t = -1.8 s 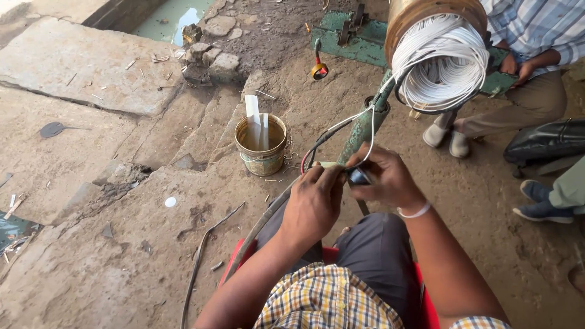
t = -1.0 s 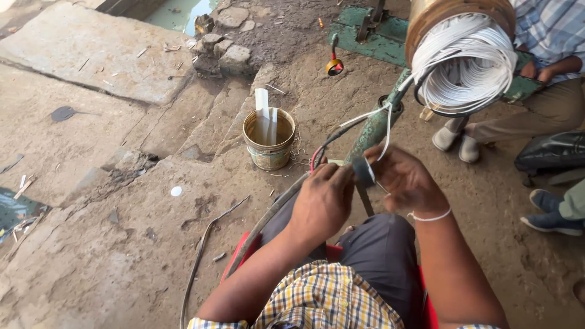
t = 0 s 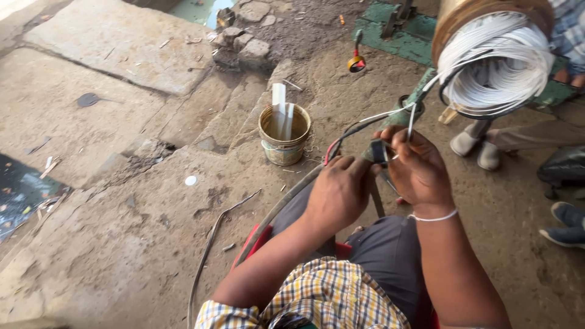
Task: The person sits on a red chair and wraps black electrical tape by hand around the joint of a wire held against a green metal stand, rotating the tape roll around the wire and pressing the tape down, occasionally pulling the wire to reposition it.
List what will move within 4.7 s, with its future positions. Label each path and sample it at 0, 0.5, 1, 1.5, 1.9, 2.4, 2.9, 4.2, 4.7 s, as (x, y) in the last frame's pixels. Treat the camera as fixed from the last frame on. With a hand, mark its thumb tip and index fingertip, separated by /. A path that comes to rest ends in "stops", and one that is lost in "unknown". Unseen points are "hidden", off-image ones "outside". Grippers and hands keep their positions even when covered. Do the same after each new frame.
black electrical tape roll: (378, 153) (382, 168) (386, 168) (389, 167) (383, 167) (389, 167) (396, 167) (398, 158) (388, 153)
grey cable with spliced wires: (311, 175) (312, 173) (315, 172) (312, 166) (311, 165) (318, 166) (311, 165) (317, 164) (312, 159)
left hand: (376, 172)/(369, 168) (374, 170)/(371, 165) (376, 173)/(375, 166) (371, 169)/(370, 159) (371, 168)/(369, 159) (377, 170)/(374, 164) (372, 168)/(369, 160) (371, 171)/(377, 159) (375, 165)/(375, 156)
right hand: (402, 153)/(394, 146) (383, 183)/(381, 159) (376, 147)/(397, 150) (391, 183)/(378, 155) (381, 187)/(377, 158) (383, 142)/(390, 129) (390, 181)/(375, 154) (382, 176)/(386, 154) (382, 170)/(375, 148)

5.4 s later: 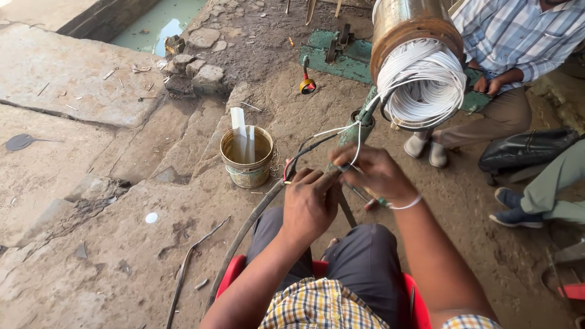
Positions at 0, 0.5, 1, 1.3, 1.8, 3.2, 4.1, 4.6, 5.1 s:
black electrical tape roll: (346, 168) (349, 167) (361, 168) (341, 155) (369, 177) hidden (328, 183) (334, 179) (329, 181)
grey cable with spliced wires: (278, 186) (279, 187) (281, 188) (281, 189) (319, 155) (264, 234) (243, 243) stops
left hand: (340, 183)/(339, 171) (339, 187)/(341, 175) (337, 186)/(339, 172) (338, 187)/(342, 176) (346, 171)/(344, 162) (318, 207)/(340, 169) (313, 191)/(309, 172) (311, 189)/(307, 174) (318, 192)/(315, 165)
right hand: (343, 180)/(336, 165) (350, 182)/(340, 160) (348, 188)/(350, 167) (340, 160)/(335, 138) (351, 188)/(364, 161) (301, 188)/(299, 156) (317, 204)/(315, 163) (334, 192)/(329, 165) (333, 193)/(323, 161)

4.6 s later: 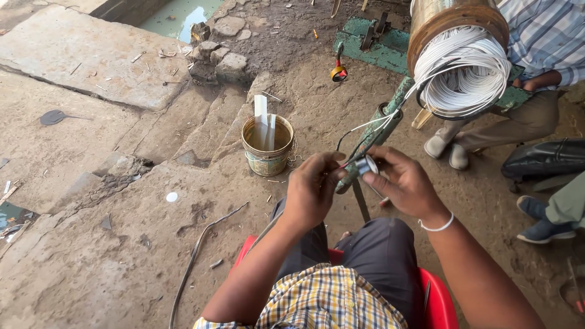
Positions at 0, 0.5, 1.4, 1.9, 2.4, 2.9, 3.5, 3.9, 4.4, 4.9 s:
black electrical tape roll: (366, 165) (361, 166) (369, 182) (365, 176) (361, 161) (361, 177) (366, 177) (365, 172) (360, 156) (363, 162)
grey cable with spliced wires: (277, 218) (276, 220) (279, 220) (284, 217) (289, 216) (287, 216) (287, 215) (282, 213) (287, 212) (285, 209)
left hand: (343, 173)/(340, 158) (350, 176)/(349, 150) (349, 176)/(350, 166) (353, 177)/(350, 175) (356, 179)/(355, 176) (352, 174)/(348, 172) (354, 175)/(351, 173) (354, 171)/(348, 169) (358, 175)/(352, 172) (354, 170)/(354, 163)
right hand: (365, 178)/(360, 152) (364, 178)/(356, 146) (374, 196)/(365, 158) (369, 199)/(358, 169) (354, 166)/(375, 161) (368, 196)/(366, 161) (374, 197)/(368, 160) (368, 194)/(363, 162) (358, 155)/(372, 142) (364, 179)/(370, 148)

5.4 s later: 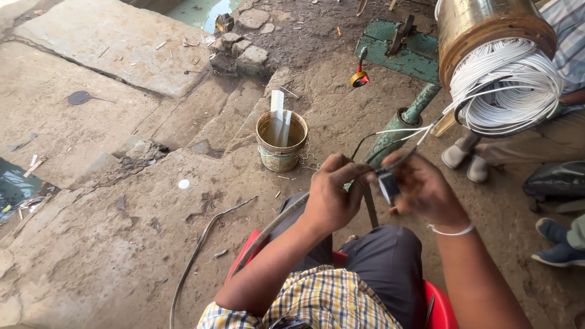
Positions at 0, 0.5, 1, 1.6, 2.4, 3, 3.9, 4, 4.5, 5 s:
black electrical tape roll: (388, 187) (377, 177) (374, 159) (375, 156) (376, 161) (374, 153) (393, 175) (382, 168) (387, 173) (379, 165)
grey cable with spliced wires: (300, 201) (300, 193) (301, 198) (305, 194) (300, 194) (306, 187) (307, 182) (309, 182) (306, 184) (303, 186)
right hand: (400, 205)/(387, 165) (378, 193)/(377, 166) (379, 164)/(391, 148) (377, 161)/(392, 149) (380, 185)/(375, 161) (378, 161)/(383, 154) (396, 185)/(388, 154) (410, 177)/(395, 154) (385, 178)/(383, 155) (375, 185)/(375, 158)

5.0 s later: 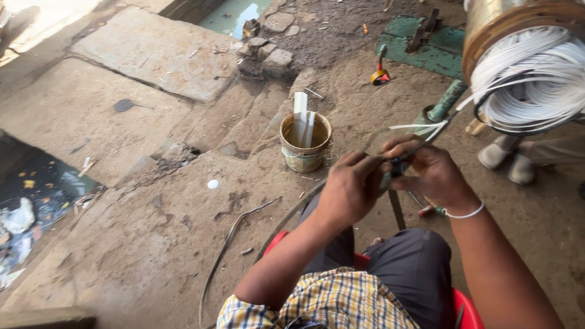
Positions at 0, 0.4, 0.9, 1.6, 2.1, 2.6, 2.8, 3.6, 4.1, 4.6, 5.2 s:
black electrical tape roll: (397, 166) (395, 146) (399, 169) (394, 167) (406, 168) (407, 168) (407, 168) (415, 167) (412, 166) (409, 165) (415, 167)
grey cable with spliced wires: (317, 189) (330, 184) (324, 186) (319, 189) (324, 188) (329, 184) (323, 186) (328, 186) (329, 184) (327, 186) (328, 194)
left hand: (385, 175)/(385, 163) (392, 177)/(394, 164) (383, 170)/(388, 159) (379, 171)/(384, 164) (386, 169)/(389, 161) (399, 175)/(397, 165) (394, 169)/(393, 159) (397, 169)/(396, 162) (395, 172)/(397, 157) (394, 170)/(393, 161) (393, 171)/(399, 162)
right hand: (393, 187)/(393, 160) (392, 154)/(407, 142) (407, 192)/(406, 150) (407, 191)/(400, 151) (397, 184)/(401, 161) (398, 154)/(401, 141) (405, 180)/(402, 157) (405, 182)/(406, 158) (395, 152)/(390, 146) (422, 180)/(406, 150) (399, 182)/(403, 160)

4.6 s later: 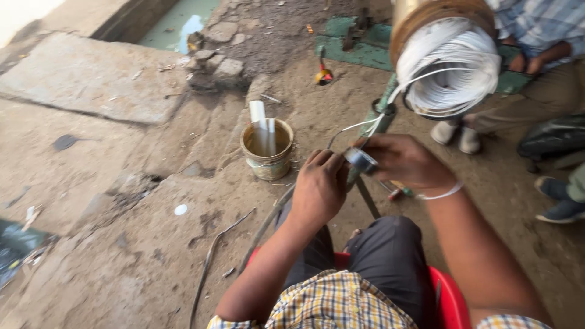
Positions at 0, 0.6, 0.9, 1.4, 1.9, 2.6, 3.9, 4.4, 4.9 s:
black electrical tape roll: (361, 160) (368, 160) (346, 143) (369, 158) (364, 159) (366, 157) hidden (385, 156) (378, 157)
grey cable with spliced wires: (287, 195) (288, 203) (289, 209) (282, 215) (279, 222) (285, 215) (291, 212) (286, 216) (285, 216)
left hand: (348, 167)/(346, 158) (347, 168)/(351, 158) (357, 171)/(353, 166) (346, 167)/(346, 159) (350, 164)/(350, 157) (356, 162)/(353, 158) (358, 170)/(362, 164) (355, 167)/(354, 160) (351, 167)/(353, 158)
right hand: (375, 172)/(356, 146) (355, 177)/(356, 155) (354, 149)/(342, 129) (355, 173)/(359, 153) (352, 176)/(343, 151) (358, 172)/(346, 150) (349, 144)/(344, 134) (380, 170)/(363, 150) (372, 171)/(360, 153)

